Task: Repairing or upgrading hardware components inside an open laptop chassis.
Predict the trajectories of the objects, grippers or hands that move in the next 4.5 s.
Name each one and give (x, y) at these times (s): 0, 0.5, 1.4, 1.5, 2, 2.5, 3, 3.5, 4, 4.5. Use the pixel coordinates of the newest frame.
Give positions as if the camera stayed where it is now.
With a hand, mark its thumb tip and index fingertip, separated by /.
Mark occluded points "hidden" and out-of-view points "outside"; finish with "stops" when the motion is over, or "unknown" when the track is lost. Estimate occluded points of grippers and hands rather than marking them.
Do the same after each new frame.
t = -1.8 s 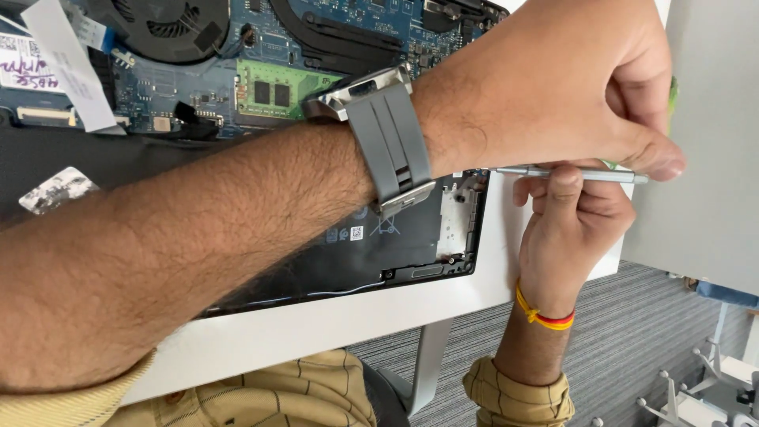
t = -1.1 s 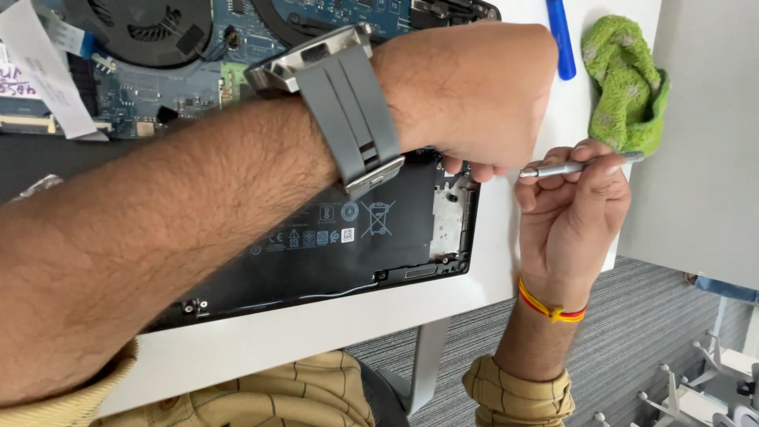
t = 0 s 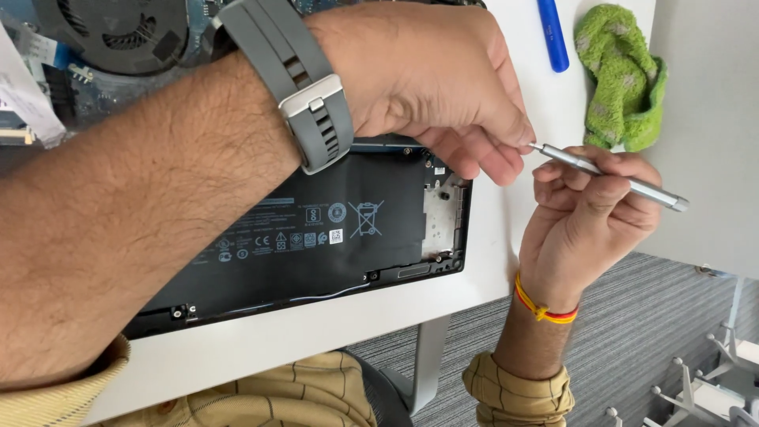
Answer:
silver precision screwdriver: (610, 177) (578, 178) (563, 172) (563, 173) (558, 183) (564, 186) (621, 187) (622, 175) (631, 169) hidden
left hand: (529, 138)/(513, 136) (578, 81)/(558, 84) (629, 149)/(604, 129) (630, 150)/(607, 129) (636, 159)/(612, 134) (641, 198)/(619, 145) (608, 175)/(606, 148) (588, 135)/(579, 118) (467, 119)/(456, 114) (668, 111)/(647, 111)
right hand: (624, 182)/(597, 170) (573, 171)/(558, 167) (544, 166)/(539, 160) (543, 163)/(539, 161) (538, 190)/(538, 173) (539, 161)/(538, 171) (546, 156)/(533, 172) (530, 156)/(537, 168) (510, 158)/(536, 158) (526, 151)/(532, 177)

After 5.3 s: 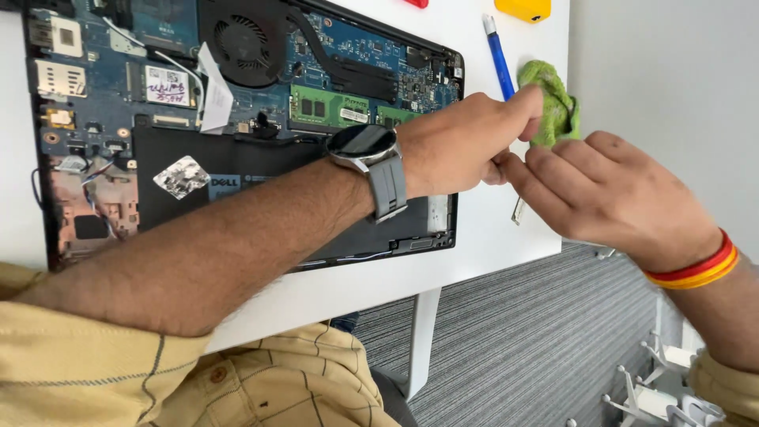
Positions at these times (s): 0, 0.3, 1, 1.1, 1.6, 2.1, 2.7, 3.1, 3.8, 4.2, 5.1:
silver precision screwdriver: hidden (519, 175) (486, 164) (485, 165) (522, 166) (504, 164) (474, 159) (473, 159) (471, 160) (513, 172) (493, 172)
left hand: (504, 156)/(520, 130) (489, 100)/(526, 67) (482, 95)/(508, 74) (478, 108)/(502, 79) (463, 120)/(468, 118) (462, 124)/(469, 114) (463, 120)/(470, 115) (464, 120)/(468, 115) (460, 138)/(466, 118) (437, 149)/(459, 125) (440, 151)/(464, 120)
right hand: (540, 168)/(513, 148) (515, 182)/(506, 167) (527, 159)/(485, 148) (513, 163)/(495, 150) (502, 187)/(507, 158) (486, 173)/(500, 167) (509, 168)/(495, 154) (473, 167)/(491, 174) (493, 168)/(477, 161) (495, 186)/(493, 167) (477, 189)/(481, 173)

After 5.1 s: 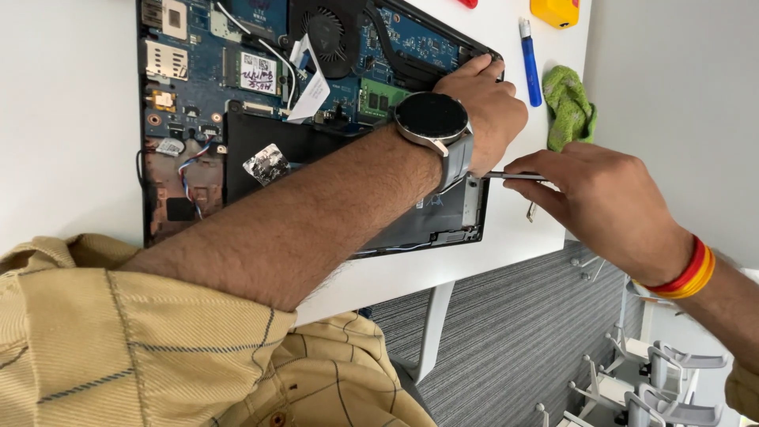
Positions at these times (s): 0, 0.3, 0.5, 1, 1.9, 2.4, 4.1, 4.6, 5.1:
silver precision screwdriver: (531, 177) (528, 179) (527, 180) (494, 176) (528, 183) (533, 226) (484, 217) (491, 224) (496, 230)
tiny dark screw: hidden hidden hidden hidden hidden outside outside outside (40, 256)
left hand: (474, 153)/(498, 125) (470, 154)/(498, 124) (471, 153)/(499, 124) (468, 165)/(495, 128) (473, 166)/(494, 142) (612, 235)/(670, 158) outside unknown
right hand: (514, 192)/(518, 177) (512, 195)/(517, 179) (512, 196)/(517, 182) (508, 195)/(511, 180) (506, 191)/(528, 193) (509, 231)/(522, 246) (466, 220)/(490, 230) unknown

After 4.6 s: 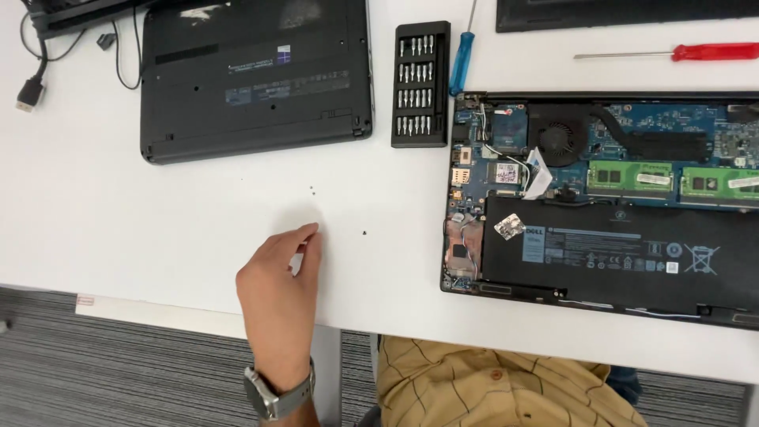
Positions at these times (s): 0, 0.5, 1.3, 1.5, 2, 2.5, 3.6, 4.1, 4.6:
tiny dark screw: (364, 232) (426, 287) (566, 411) outside outside hidden hidden hidden hidden
left hand: (316, 240)/(310, 226) (373, 241)/(368, 231) (588, 422)/(586, 418) outside outside (592, 421)/(589, 401) (715, 405)/(722, 384) outside outside

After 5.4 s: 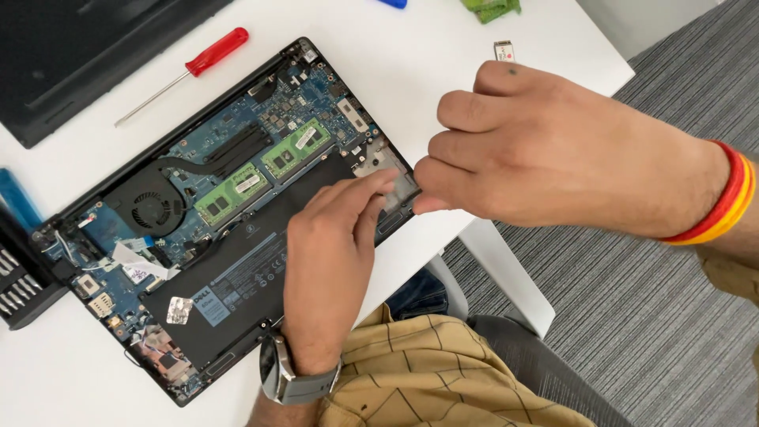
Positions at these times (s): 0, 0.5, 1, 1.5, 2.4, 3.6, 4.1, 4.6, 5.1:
silver precision screwdriver: (396, 194) (389, 211) (399, 206) (403, 205) (337, 196) (80, 140) (74, 146) (76, 145) (119, 151)
left hand: (385, 199)/(392, 170) (408, 212)/(391, 168) (400, 214)/(384, 167) (405, 219)/(390, 180) (180, 307)/(81, 251) outside (63, 228)/(35, 191) (54, 224)/(26, 190) (40, 236)/(26, 198)
right hand: (429, 204)/(466, 166) (411, 221)/(461, 180) (485, 210)/(425, 182) (444, 226)/(410, 190) (337, 211)/(311, 189) (61, 145)/(91, 132) (58, 155)/(86, 138) (53, 153)/(97, 141) (104, 152)/(126, 139)

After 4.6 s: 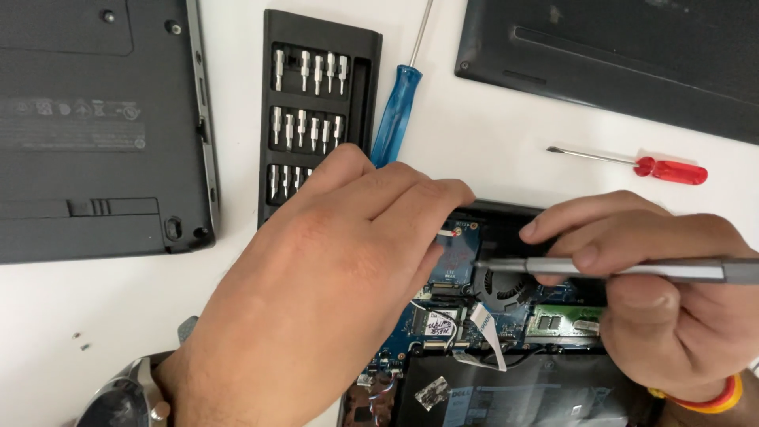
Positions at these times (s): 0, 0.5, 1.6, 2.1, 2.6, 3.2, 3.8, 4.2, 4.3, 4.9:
silver precision screwdriver: (619, 267) (603, 276) (594, 257) (596, 256) (591, 244) (523, 367) (488, 390) (479, 386) (481, 392) (373, 340)
left hand: (441, 262)/(459, 199) (408, 255)/(447, 206) (382, 187)/(414, 97) (387, 213)/(412, 113) (392, 269)/(424, 130) (361, 247)/(408, 162) (389, 221)/(383, 159) (356, 208)/(366, 178) (342, 221)/(345, 190) outside
right hand: (626, 283)/(596, 243) (615, 287)/(594, 245) (631, 275)/(617, 252) (612, 251)/(629, 240) (619, 219)/(614, 216) (571, 359)/(554, 347) (479, 401)/(483, 362) (458, 397)/(469, 359) (443, 396)/(458, 360) (405, 379)/(395, 334)

